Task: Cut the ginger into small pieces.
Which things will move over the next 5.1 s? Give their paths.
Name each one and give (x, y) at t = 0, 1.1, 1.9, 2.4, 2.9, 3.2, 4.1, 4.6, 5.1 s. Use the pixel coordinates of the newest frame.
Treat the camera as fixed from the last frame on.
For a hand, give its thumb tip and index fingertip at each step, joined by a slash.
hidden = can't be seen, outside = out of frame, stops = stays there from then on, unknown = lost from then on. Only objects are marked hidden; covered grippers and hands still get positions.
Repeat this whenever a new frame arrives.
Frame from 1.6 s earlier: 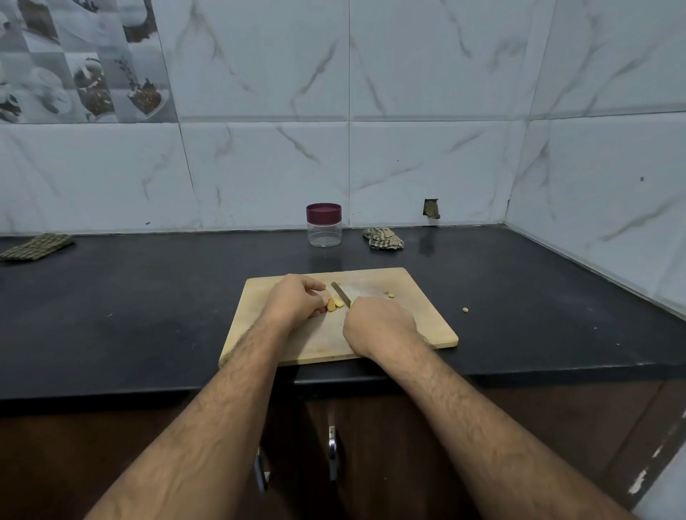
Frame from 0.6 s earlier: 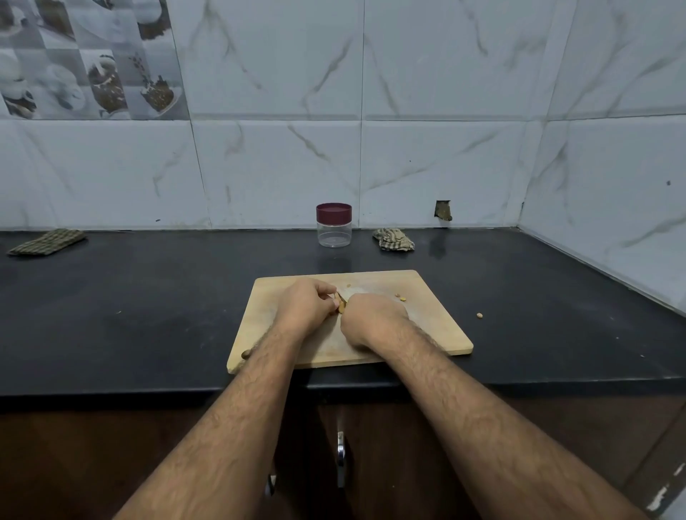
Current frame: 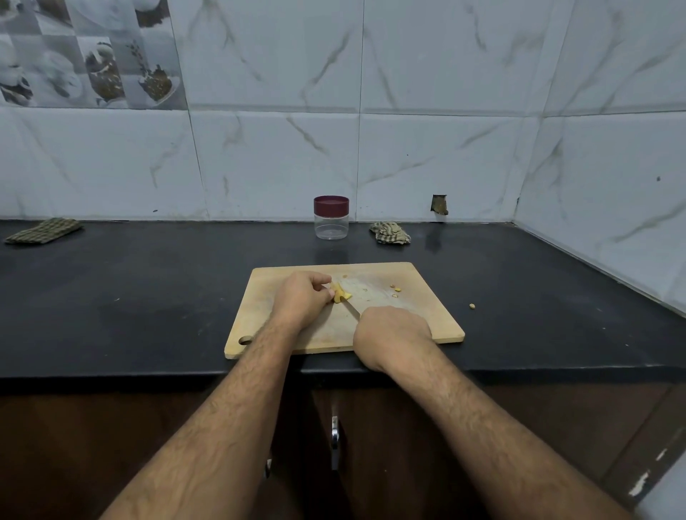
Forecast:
yellow-handled knife: (353, 311) (354, 301) (341, 291) (340, 290) (339, 292) (339, 293) (349, 305) (347, 292) (343, 293)
left hand: (331, 289)/(328, 276) (332, 290)/(330, 279) (332, 290)/(334, 284) (332, 290)/(334, 285) (331, 290)/(334, 286) (331, 290)/(334, 284) (333, 292)/(334, 289) stops
right hand: (374, 336)/(369, 326) (370, 321)/(369, 320) (358, 312)/(356, 309) (353, 302)/(355, 307) (353, 304)/(350, 305) (358, 311)/(352, 313) (368, 329)/(365, 321) (357, 311)/(360, 314) (354, 313)/(356, 316)

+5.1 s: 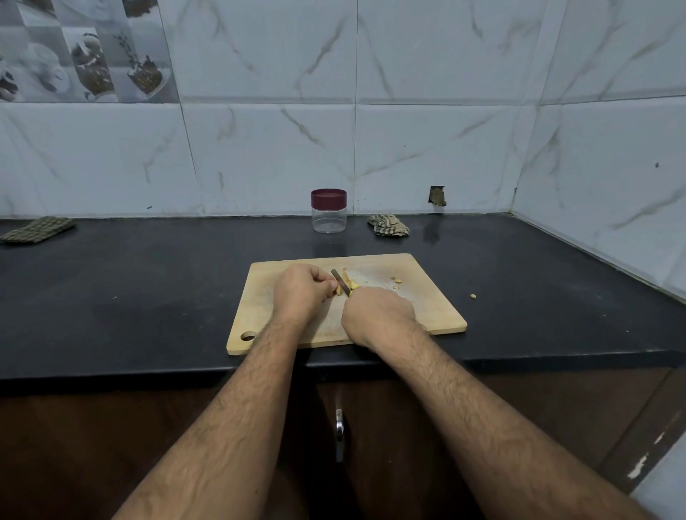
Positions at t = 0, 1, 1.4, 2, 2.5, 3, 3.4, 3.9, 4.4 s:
yellow-handled knife: (344, 285) (341, 285) (340, 286) (347, 300) (355, 302) (373, 297) (359, 296) (358, 294) (351, 287)
piece of ginger: (338, 289) (338, 291) (337, 291) (335, 290) (337, 288) (345, 281) (314, 279) stops
left hand: (334, 283)/(336, 286) (336, 283)/(337, 286) (336, 284)/(336, 286) (333, 282)/(336, 284) (332, 284)/(336, 285) (342, 277)/(344, 280) (307, 266)/(316, 269) (308, 270)/(304, 270) (303, 270)/(304, 272)
right hand: (356, 306)/(357, 308) (356, 302)/(356, 303) (358, 303)/(351, 305) (365, 326)/(362, 314) (375, 319)/(369, 320) (394, 315)/(395, 325) (380, 313)/(374, 321) (381, 306)/(376, 314) (375, 303)/(370, 312)

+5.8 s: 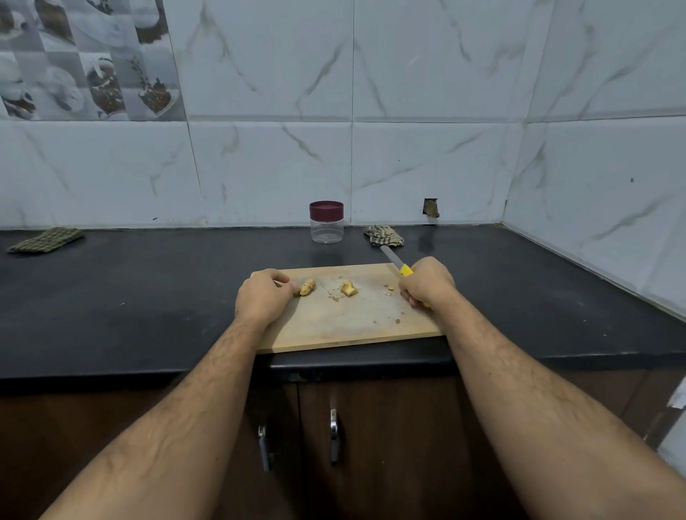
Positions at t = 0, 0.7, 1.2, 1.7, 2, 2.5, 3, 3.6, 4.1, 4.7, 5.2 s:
yellow-handled knife: (400, 265) (346, 287) (343, 300) (331, 298) (328, 296) (327, 297) (323, 297) (338, 306) (325, 298) stops
piece of ginger: (307, 287) (309, 287) (317, 298) stops
left hand: (292, 278)/(289, 281) (322, 291)/(310, 283) (316, 299)/(311, 297) stops
right hand: (407, 286)/(404, 291) (359, 302)/(360, 307) (366, 312)/(358, 318) (351, 309)/(344, 302) (345, 306)/(340, 304) (341, 305)/(338, 309) (336, 304)/(332, 306) (352, 316)/(349, 318) (340, 308)/(337, 310) (340, 306)/(338, 310) (337, 307)/(331, 307)

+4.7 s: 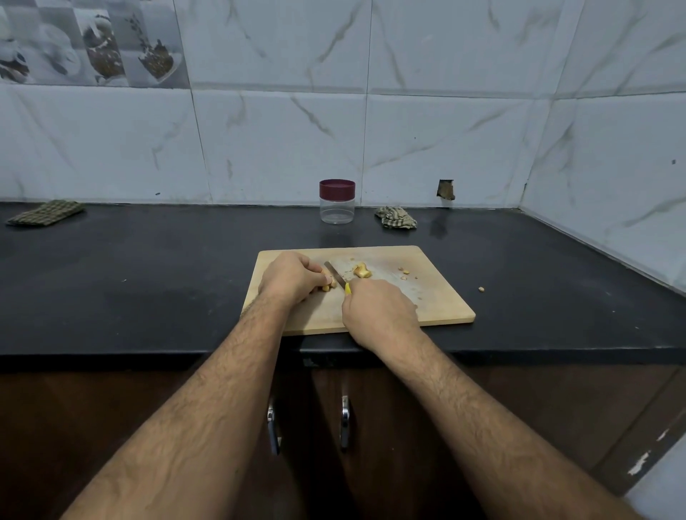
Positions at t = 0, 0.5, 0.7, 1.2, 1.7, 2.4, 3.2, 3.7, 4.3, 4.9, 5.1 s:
yellow-handled knife: (341, 281) (336, 279) (334, 279) (352, 297) (341, 281) (338, 279) (335, 279) (345, 293) (352, 291) (340, 279) (339, 279)
right hand: (355, 289)/(353, 293) (352, 290)/(345, 290) (348, 286)/(342, 286) (368, 310)/(361, 308) (355, 293)/(350, 293) (353, 292)/(347, 289) (350, 289)/(343, 290) (361, 304)/(352, 304) (368, 302)/(363, 305) (352, 291)/(348, 290) (352, 291)/(348, 290)

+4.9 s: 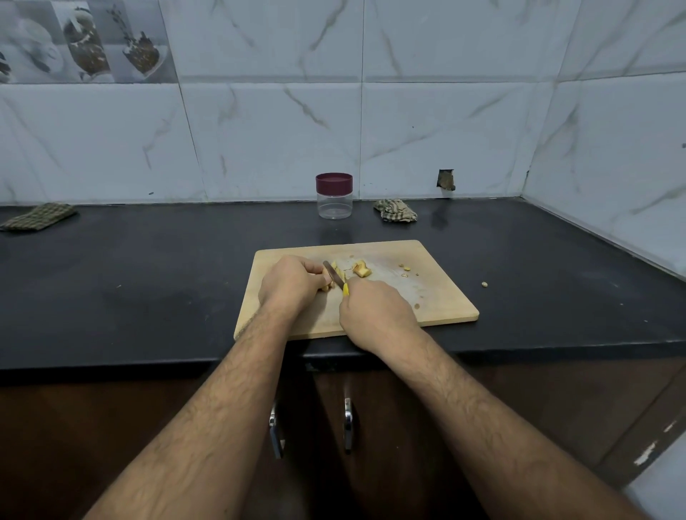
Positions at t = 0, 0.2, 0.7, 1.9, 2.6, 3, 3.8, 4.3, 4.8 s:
yellow-handled knife: (339, 280) (338, 280) (337, 282) (342, 288) (349, 293) (347, 287) (351, 285) (341, 280) (337, 277)
left hand: (325, 275)/(329, 278) (325, 273)/(330, 280) (324, 280)/(332, 281) (326, 277)/(333, 279) (329, 277)/(331, 275) (330, 279)/(333, 272) (333, 277)/(326, 274) (331, 272)/(325, 273) (335, 287)/(329, 279)
right hand: (352, 292)/(347, 291) (351, 292)/(347, 291) (354, 294)/(348, 293) (358, 301)/(351, 302) (367, 307)/(360, 307) (362, 299)/(358, 300) (369, 295)/(350, 278) (357, 296)/(338, 272) (357, 296)/(338, 274)

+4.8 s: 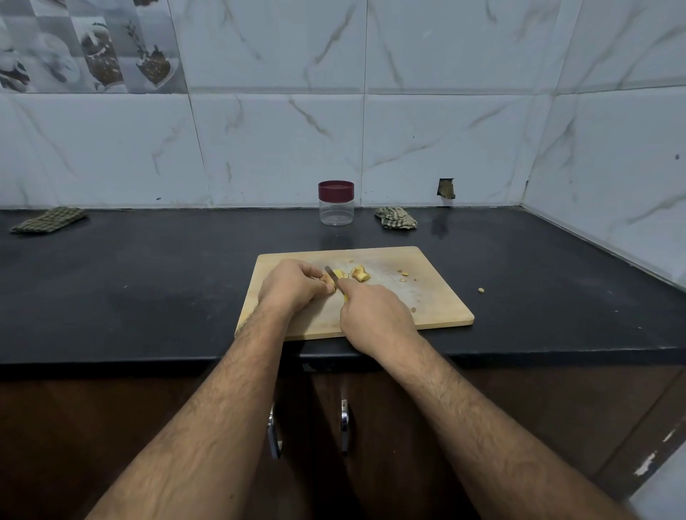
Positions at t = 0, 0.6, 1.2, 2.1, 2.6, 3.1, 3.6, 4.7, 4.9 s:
yellow-handled knife: (336, 280) (336, 277) (337, 275) (333, 274) (330, 274) (342, 290) (347, 291) (332, 277) (332, 278)
right hand: (355, 299)/(336, 278) (359, 298)/(339, 277) (359, 293)/(340, 273) (354, 292)/(331, 276) (342, 289)/(334, 289) (361, 307)/(343, 291) (369, 310)/(346, 293) (352, 299)/(336, 277) (350, 298)/(335, 276)

